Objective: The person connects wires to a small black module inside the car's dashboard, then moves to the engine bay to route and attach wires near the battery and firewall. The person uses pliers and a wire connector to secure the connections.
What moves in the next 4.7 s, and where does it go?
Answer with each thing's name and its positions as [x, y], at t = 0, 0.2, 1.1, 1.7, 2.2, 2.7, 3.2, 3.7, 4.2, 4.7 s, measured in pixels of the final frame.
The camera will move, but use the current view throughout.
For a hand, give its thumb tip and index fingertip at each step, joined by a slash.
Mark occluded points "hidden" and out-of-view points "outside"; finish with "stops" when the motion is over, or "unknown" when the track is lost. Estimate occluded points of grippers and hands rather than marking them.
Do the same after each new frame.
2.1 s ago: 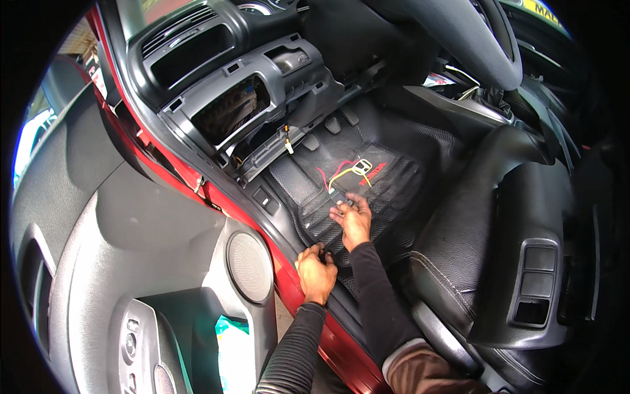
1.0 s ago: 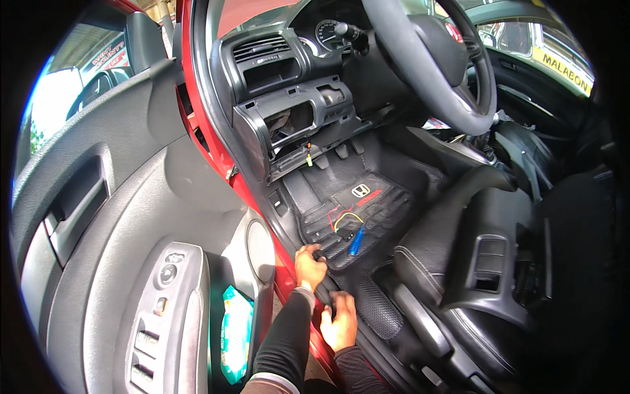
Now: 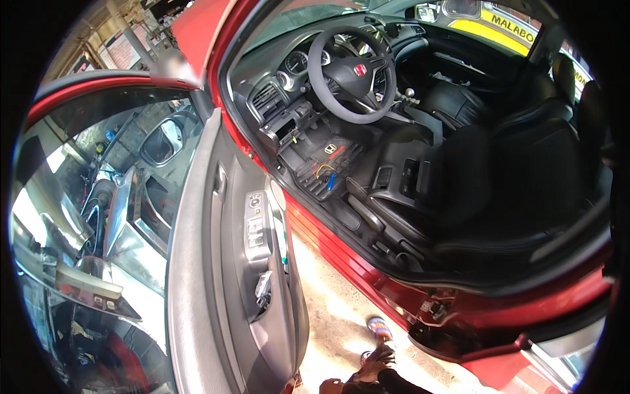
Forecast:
red car door: [219, 241] [219, 241] [258, 297] [333, 230] [266, 158] [266, 158] [266, 158] [266, 158] hidden hidden
long green and yellow wires: hidden hidden hidden hidden hidden [206, 85] [206, 85] [206, 85] [206, 80] [217, 77]
left hand: [345, 383]/[343, 383] outside outside [375, 392]/[369, 363] [233, 289]/[232, 287] [202, 200]/[204, 201] [198, 123]/[202, 124] [207, 94]/[212, 89] [197, 86]/[201, 87] [193, 92]/[195, 94]
right hand: [356, 376]/[361, 375] [353, 390]/[347, 391] unknown

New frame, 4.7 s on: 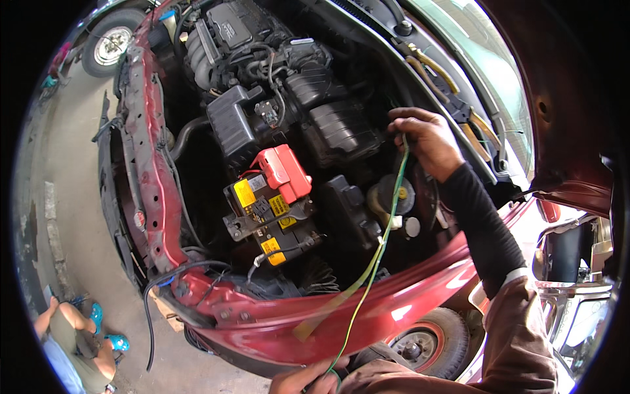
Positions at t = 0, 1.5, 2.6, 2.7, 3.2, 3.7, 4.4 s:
long green and yellow wires: [390, 222] [459, 168] [427, 195] [427, 195] [416, 203] [398, 194] [395, 196]
left hand: [334, 378]/[342, 363] [288, 353]/[293, 334] [363, 95]/[363, 93] [372, 78]/[371, 76] [373, 70]/[372, 68] [369, 79]/[368, 78] [367, 83]/[365, 82]
right hand: [399, 124]/[390, 116] [484, 195]/[488, 182] [474, 217]/[476, 205] stops

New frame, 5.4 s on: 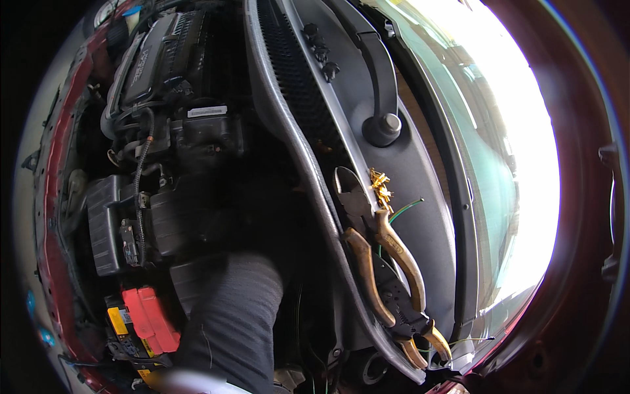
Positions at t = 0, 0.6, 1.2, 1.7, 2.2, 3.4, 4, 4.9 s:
long green and yellow wires: hidden [331, 351] [325, 362] [327, 355] hidden hidden hidden [305, 338]
left hand: [325, 166]/[323, 162] [348, 157]/[344, 155] [340, 147]/[340, 148] [349, 140]/[347, 140] [353, 144]/[350, 142] [339, 138]/[342, 141] [344, 144]/[346, 140] [333, 153]/[328, 150]

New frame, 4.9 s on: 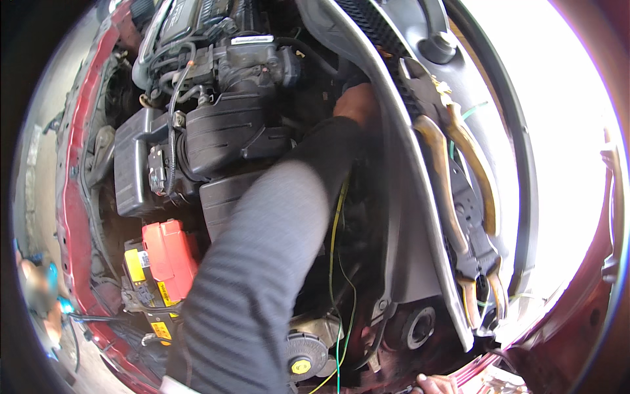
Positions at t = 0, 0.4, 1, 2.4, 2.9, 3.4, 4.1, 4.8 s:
long green and yellow wires: [342, 295] [314, 278] [289, 386] [317, 364] stops
black corrugated wire harness with orange connector: [77, 317] [77, 317] [77, 317] [106, 309] [92, 326] [96, 277] [73, 266] [89, 258]
left hand: [377, 101]/[372, 99] [341, 147]/[349, 171] outside [106, 317]/[110, 297] [66, 318]/[84, 309] [98, 299]/[100, 286] [88, 277]/[98, 271] [108, 275]/[115, 261]
right hand: [417, 384]/[422, 373] [414, 381]/[421, 372] outside [226, 380]/[205, 355] [108, 330]/[96, 305] [123, 317]/[116, 288] [120, 294]/[126, 289] [114, 292]/[109, 276]

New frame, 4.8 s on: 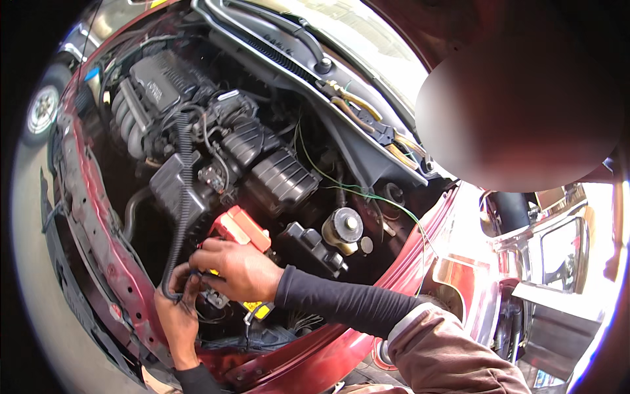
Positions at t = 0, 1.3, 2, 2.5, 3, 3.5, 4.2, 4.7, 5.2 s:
black corrugated wire harness with orange connector: [171, 276] [140, 287] [135, 287] [139, 287] [152, 289] [153, 292] [157, 289] [145, 291] [128, 316]
yellow-handled cutting pliers: [349, 102] [368, 100] [429, 180] [293, 149] [282, 158] [294, 160] stops
left hand: [198, 274]/[196, 266] [170, 273]/[170, 269] [160, 273]/[162, 273] [165, 273]/[166, 272] [176, 274]/[172, 269] [175, 273]/[174, 276] [174, 279]/[171, 279] [172, 281]/[167, 278] [162, 285]/[158, 283]
right hand: [210, 281]/[203, 268] [364, 100]/[367, 90] [455, 194]/[434, 210] [286, 165]/[302, 159] [275, 170]/[285, 153] [332, 289]/[326, 266] [328, 302]/[316, 279] [327, 300]/[319, 285] [341, 295]/[326, 284]

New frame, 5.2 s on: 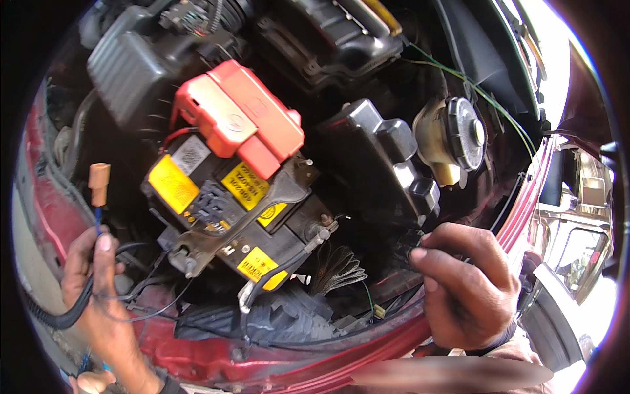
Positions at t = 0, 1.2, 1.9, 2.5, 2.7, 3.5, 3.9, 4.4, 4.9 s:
black corrugated wire harness with orange connector: [59, 320] [103, 265] [70, 292] [59, 311] [58, 308] [49, 299] [66, 283] [70, 268] [79, 256]
left hand: [100, 241]/[101, 234] [79, 250]/[78, 247] [92, 244]/[87, 242] [90, 250]/[88, 238] [90, 246]/[88, 237] [92, 238]/[91, 231] [103, 232]/[104, 230] [109, 231]/[106, 230] [112, 230]/[108, 228]
right hand: [437, 275]/[421, 255] [442, 296]/[438, 289] [464, 306]/[440, 278] [425, 312]/[419, 279] [427, 323]/[414, 282] [424, 317]/[415, 283] [347, 295]/[339, 270] [322, 290]/[339, 274] [337, 268]/[341, 259]

